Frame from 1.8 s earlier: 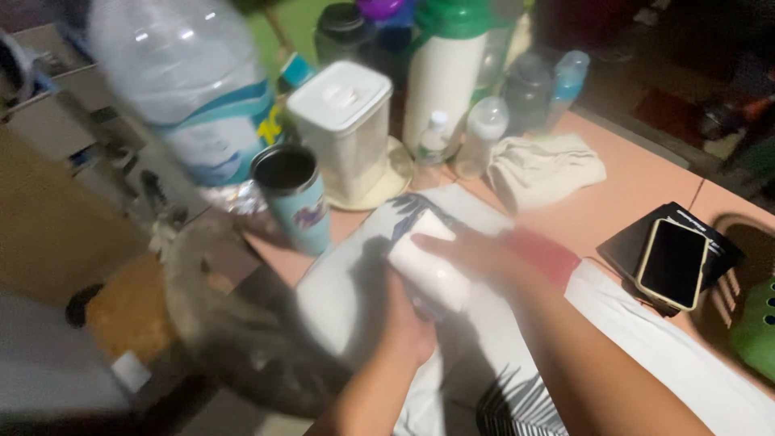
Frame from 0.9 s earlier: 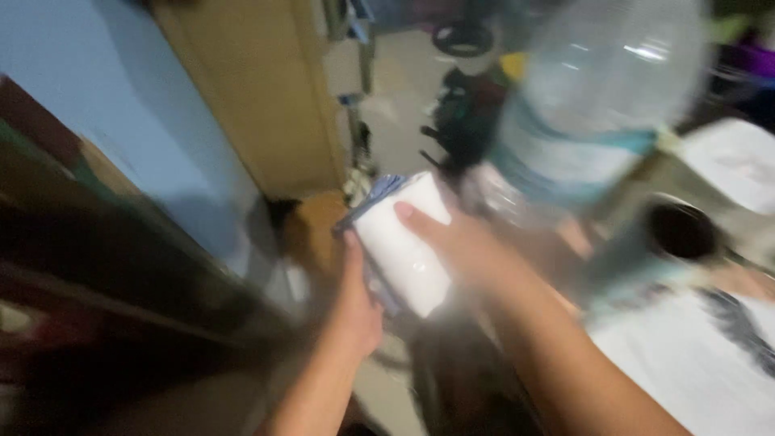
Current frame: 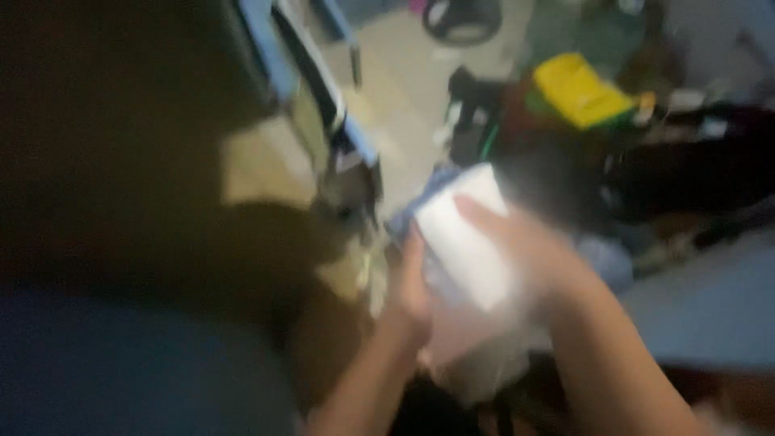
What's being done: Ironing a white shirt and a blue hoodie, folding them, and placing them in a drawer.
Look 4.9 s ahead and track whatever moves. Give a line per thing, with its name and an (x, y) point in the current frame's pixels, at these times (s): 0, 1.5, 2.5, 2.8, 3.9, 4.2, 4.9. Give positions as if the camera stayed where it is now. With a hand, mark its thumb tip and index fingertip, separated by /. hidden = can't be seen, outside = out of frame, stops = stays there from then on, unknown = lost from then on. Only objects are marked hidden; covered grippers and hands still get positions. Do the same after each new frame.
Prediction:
folded white garment: (466, 236) outside outside outside (283, 26) (285, 4) outside
folded blue patterned garment: (418, 206) outside outside (318, 5) (295, 84) (297, 66) (285, 43)
left hand: (412, 223)/(435, 221) (289, 1)/(310, 29) outside/(309, 30) outside/(308, 28) (294, 84)/(284, 85) (300, 71)/(286, 73) (295, 34)/(278, 34)
right hand: (467, 200)/(452, 216) outside outside outside/(308, 10) (288, 59)/(292, 71) (279, 49)/(285, 63) (280, 31)/(270, 33)

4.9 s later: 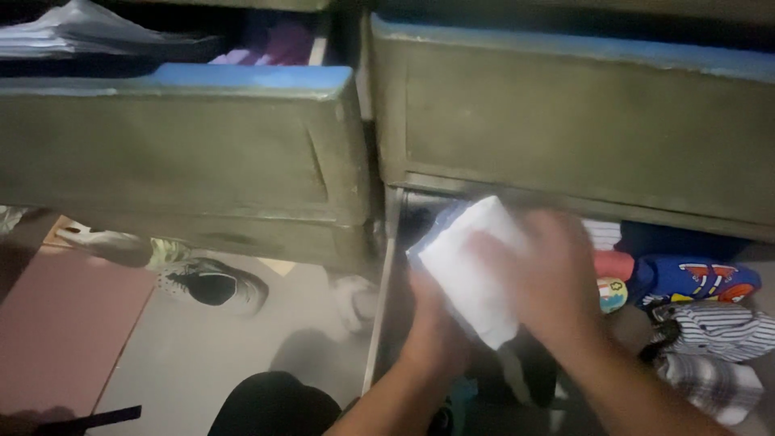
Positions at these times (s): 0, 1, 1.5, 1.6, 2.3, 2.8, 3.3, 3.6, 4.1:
folded white garment: (475, 269) (609, 294) (494, 253) (486, 242) (510, 262) (510, 269) stops
folded blue patterned garment: (434, 236) (461, 291) (324, 362) (319, 356) (337, 322) (331, 319) (359, 329) (360, 296) (370, 309)
folded white and tan floral garment: hidden hidden (370, 314) (358, 300) (359, 246) (354, 244) (361, 246) (366, 248) (375, 250)
stack of folded colorful printed clothes: hidden (511, 278) (418, 339) (407, 331) (401, 279) (399, 277) (410, 283) (403, 250) (427, 277)
left hand: (414, 254)/(479, 237) (425, 279)/(444, 280) (289, 345)/(319, 330) (275, 338)/(307, 321) (291, 301)/(315, 284) (285, 301)/(313, 281) (303, 308)/(323, 294) (309, 282)/(350, 267) (326, 321)/(373, 288)
right hand: (475, 239)/(508, 229) (643, 258)/(613, 280) (506, 250)/(523, 237) (475, 250)/(494, 229) (412, 262)/(417, 254) (414, 246)/(422, 245) (405, 233)/(411, 242) (390, 248)/(406, 248) (404, 292)/(413, 244)

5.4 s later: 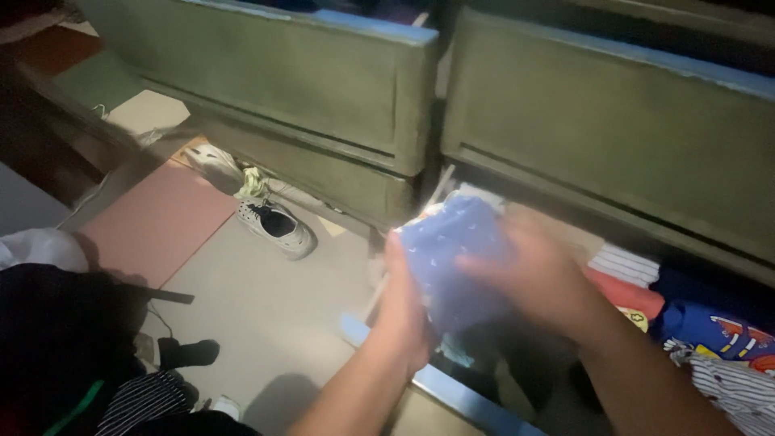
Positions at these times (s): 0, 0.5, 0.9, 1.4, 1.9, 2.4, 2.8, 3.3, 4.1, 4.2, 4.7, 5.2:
folded blue patterned garment: (458, 260) (503, 229) (551, 231) (479, 222) (471, 253) stops
folded white and tan floral garment: (430, 212) (420, 239) (407, 244) (371, 226) (369, 230) (372, 232) (369, 232) (372, 231) (382, 230) (390, 232) (389, 228) (409, 239)
stack of folded colorful printed clothes: hidden hidden (445, 213) (421, 222) (419, 227) (419, 222) (419, 223) (422, 226) (442, 236) (449, 237) (457, 229) (472, 232)
teal garment with dark print: (454, 351) (454, 351) (454, 351) (454, 351) (454, 351) (454, 351) (454, 351) (425, 326) (613, 362) (649, 406) (601, 421) (601, 421)
left hand: (390, 235)/(448, 239) (422, 235)/(407, 234) (383, 231)/(411, 236) (345, 210)/(375, 220) (344, 218)/(376, 227) (347, 222)/(383, 229) (346, 218)/(376, 232) (350, 222)/(384, 231) (365, 220)/(395, 222) (371, 222)/(399, 223) (368, 215)/(400, 213) (388, 220)/(418, 225)
right hand: (468, 260)/(474, 238) (535, 239)/(515, 230) (595, 215)/(560, 222) (487, 260)/(497, 253) (442, 279)/(446, 265) (449, 271)/(454, 248) (437, 281)/(439, 270) (432, 302)/(437, 300) (590, 358)/(562, 304) (620, 410)/(582, 351) (595, 376)/(581, 353) (602, 357)/(597, 342)

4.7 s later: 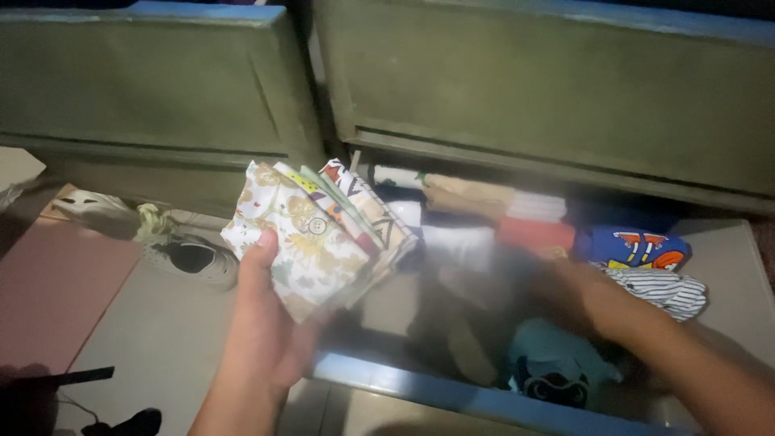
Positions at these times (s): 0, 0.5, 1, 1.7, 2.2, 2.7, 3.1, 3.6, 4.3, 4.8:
folded white and tan floral garment: (297, 239) (322, 244) (329, 249) (351, 254) (366, 244) (357, 246) (343, 239) (416, 212) hidden hidden
stack of folded colorful printed clothes: (369, 220) (386, 220) (383, 223) hidden hidden hidden hidden (346, 241) (295, 239) (295, 241)
left hand: (265, 232)/(308, 219) (290, 232)/(331, 225) (301, 236)/(339, 233) (338, 246)/(342, 233) (319, 241)/(341, 232) (352, 242)/(367, 230) (357, 253)/(380, 246) (334, 256)/(312, 223) (260, 256)/(256, 218) (269, 256)/(269, 216)
right hand: (536, 317)/(521, 299) (538, 298)/(531, 285) (515, 265)/(514, 258) (370, 260)/(387, 223) (399, 224)/(382, 226) (373, 243)/(368, 144) (380, 323)/(283, 301) (426, 217)/(411, 197) (385, 232)/(388, 241) (379, 221)/(384, 223)

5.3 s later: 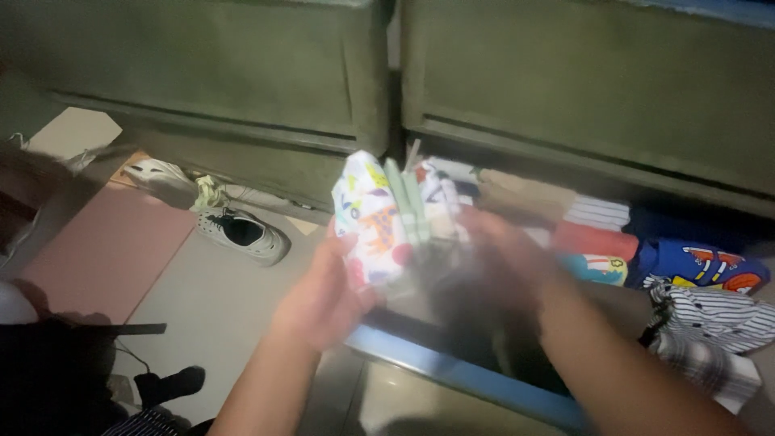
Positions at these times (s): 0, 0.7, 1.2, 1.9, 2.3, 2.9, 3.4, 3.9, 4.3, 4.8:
stack of folded colorful printed clothes: (394, 224) (388, 225) (343, 219) (333, 223) (345, 229) stops
folded white pinstriped garment: hidden (469, 189) (490, 215) hidden hidden hidden hidden hidden hidden hidden
left hand: (354, 235)/(369, 204) (351, 228)/(391, 222) (293, 227)/(340, 210) (292, 231)/(332, 219) (310, 237)/(349, 226) (310, 237)/(345, 226) (311, 234)/(346, 224) stops
right hand: (465, 205)/(416, 232) (468, 216)/(468, 182) (515, 210)/(496, 184) unknown

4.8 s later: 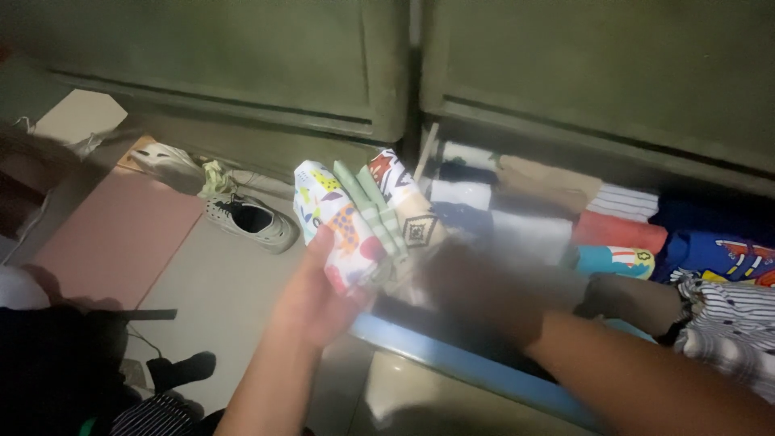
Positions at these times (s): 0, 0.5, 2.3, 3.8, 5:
folded white pinstriped garment: hidden hidden (428, 273) (416, 284) (409, 282)

